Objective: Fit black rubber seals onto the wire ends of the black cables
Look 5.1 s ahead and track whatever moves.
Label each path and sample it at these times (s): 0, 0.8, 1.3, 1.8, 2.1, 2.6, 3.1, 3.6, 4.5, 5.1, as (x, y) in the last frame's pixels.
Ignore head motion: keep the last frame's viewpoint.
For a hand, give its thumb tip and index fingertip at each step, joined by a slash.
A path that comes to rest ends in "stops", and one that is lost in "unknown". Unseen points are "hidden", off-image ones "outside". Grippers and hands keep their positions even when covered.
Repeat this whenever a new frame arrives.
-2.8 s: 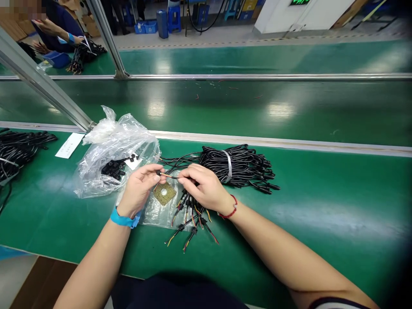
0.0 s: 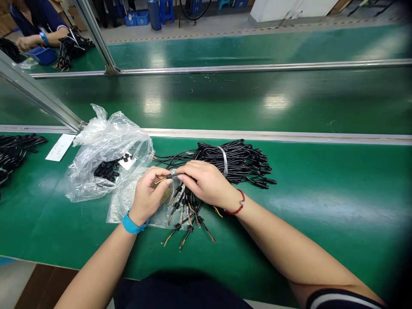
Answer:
black cable with colored wire ends: (175, 175) (179, 176) (179, 180) (180, 182) (181, 182) (181, 180) (185, 188) hidden hidden hidden
small black rubber seal: (169, 176) (173, 178) (176, 181) (176, 182) (178, 183) (177, 181) (183, 191) hidden hidden hidden
black cable with colored wire ends: hidden hidden hidden hidden hidden hidden hidden (157, 175) (168, 189) (168, 186)
left hand: (169, 180)/(170, 175) (173, 182)/(172, 177) (177, 184)/(178, 179) (176, 185)/(178, 184) (178, 185)/(180, 187) (176, 185)/(178, 184) (184, 194)/(181, 197) (176, 200)/(174, 201) (137, 168)/(136, 165) (142, 167)/(141, 161)
right hand: (178, 176)/(175, 177) (181, 176)/(179, 179) (180, 179)/(182, 184) (181, 180)/(183, 185) (182, 181)/(185, 186) (182, 180)/(182, 184) (188, 185)/(186, 191) (159, 178)/(162, 179) (173, 194)/(170, 194) (170, 184)/(172, 188)

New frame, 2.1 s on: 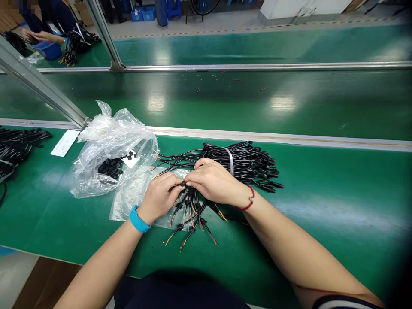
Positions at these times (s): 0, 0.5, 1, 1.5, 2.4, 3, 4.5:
small black rubber seal: (183, 184) (182, 182) (188, 192) hidden hidden hidden hidden
black cable with colored wire ends: hidden hidden hidden (161, 174) (171, 189) (172, 186) (181, 176)
small black rubber seal: hidden hidden hidden hidden (141, 163) (145, 162) (165, 177)
left hand: (182, 185)/(185, 187) (181, 186)/(182, 185) (189, 195)/(185, 198) (180, 201)/(177, 202) (141, 166)/(141, 164) (146, 166)/(145, 159) (165, 178)/(166, 174)
right hand: (186, 181)/(190, 187) (187, 181)/(187, 184) (193, 186)/(191, 192) (163, 177)/(166, 178) (176, 194)/(173, 194) (174, 184)/(176, 188) (186, 175)/(185, 179)

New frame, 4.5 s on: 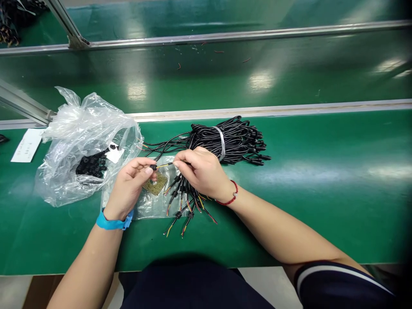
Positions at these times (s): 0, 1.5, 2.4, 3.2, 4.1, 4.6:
black cable with colored wire ends: (171, 164) (168, 170) (169, 173) (167, 170) (169, 173) (170, 173)
small black rubber seal: (153, 167) (161, 170) (164, 174) (162, 170) (167, 173) (167, 174)
left hand: (153, 169)/(155, 164) (163, 173)/(160, 167) (163, 178)/(162, 172) (163, 176)/(165, 167) (168, 177)/(168, 175) (168, 176)/(168, 176)
right hand: (176, 161)/(176, 166) (170, 169)/(171, 171) (171, 173)/(172, 181) (169, 172)/(166, 176) (171, 173)/(171, 180) (171, 172)/(172, 178)

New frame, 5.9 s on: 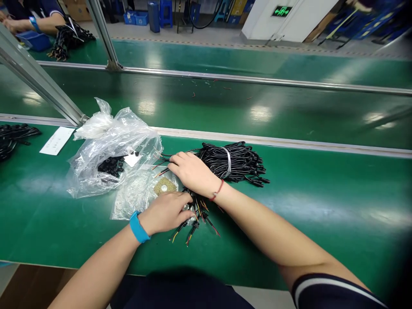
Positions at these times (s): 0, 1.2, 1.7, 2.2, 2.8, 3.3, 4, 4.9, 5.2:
black cable with colored wire ends: (167, 169) (173, 184) (172, 183) (185, 169) (184, 172) (186, 175) stops
small black rubber seal: hidden hidden (153, 164) (168, 170) (172, 174) (179, 176) (181, 178) (184, 176) (184, 176)
left hand: (192, 212)/(191, 206) (134, 161)/(136, 157) (155, 166)/(155, 159) (170, 172)/(167, 167) (174, 177)/(173, 171) (179, 175)/(177, 173) (181, 182)/(182, 178) (183, 178)/(181, 174) (185, 179)/(184, 177)
right hand: (174, 170)/(174, 171) (178, 183)/(178, 186) (178, 178)/(176, 181) (191, 169)/(188, 172) (189, 173)/(187, 175) (190, 176)/(185, 176) (190, 178)/(188, 181) stops

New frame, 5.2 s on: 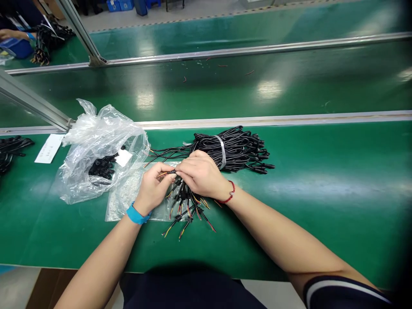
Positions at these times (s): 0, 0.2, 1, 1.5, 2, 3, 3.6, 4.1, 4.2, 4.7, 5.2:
black cable with colored wire ends: hidden hidden hidden hidden (161, 163) (166, 181) (166, 180) (168, 173) (167, 171) (171, 169) (170, 172)
small black rubber seal: hidden hidden hidden hidden hidden hidden (136, 162) (147, 166) (150, 168) stops
left hand: (175, 175)/(173, 173) (171, 174)/(168, 170) (171, 175)/(172, 173) (177, 180)/(178, 178) (189, 199)/(194, 192) (113, 164)/(115, 160) (139, 164)/(137, 160) (149, 168)/(149, 163) (152, 170)/(152, 165) stops
right hand: (178, 170)/(178, 176) (178, 171)/(174, 171) (178, 170)/(175, 171) (181, 174)/(184, 178) (167, 158)/(168, 160) (173, 182)/(165, 182) (170, 177)/(173, 179) (172, 172)/(170, 174) (174, 171)/(172, 174) (177, 170)/(175, 175) (177, 173)/(174, 176)

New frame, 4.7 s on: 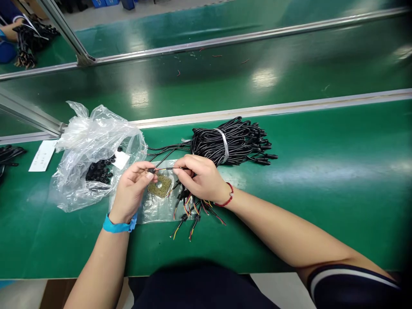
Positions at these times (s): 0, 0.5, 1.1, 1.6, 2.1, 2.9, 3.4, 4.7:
black cable with colored wire ends: (171, 168) (170, 171) (170, 173) (173, 177) (171, 172) (173, 172) (173, 173) hidden
small black rubber seal: (151, 171) (151, 170) (164, 174) (169, 178) (165, 173) (167, 172) (168, 172) hidden
left hand: (153, 174)/(153, 166) (154, 173)/(153, 165) (163, 176)/(164, 173) (170, 181)/(171, 175) (166, 176)/(163, 170) (168, 176)/(164, 172) (170, 177)/(168, 169) (113, 167)/(116, 162)
right hand: (177, 169)/(175, 174) (177, 172)/(174, 176) (175, 173)/(172, 176) (176, 175)/(176, 181) (175, 171)/(174, 175) (175, 172)/(172, 173) (173, 172)/(173, 174) (161, 168)/(163, 169)

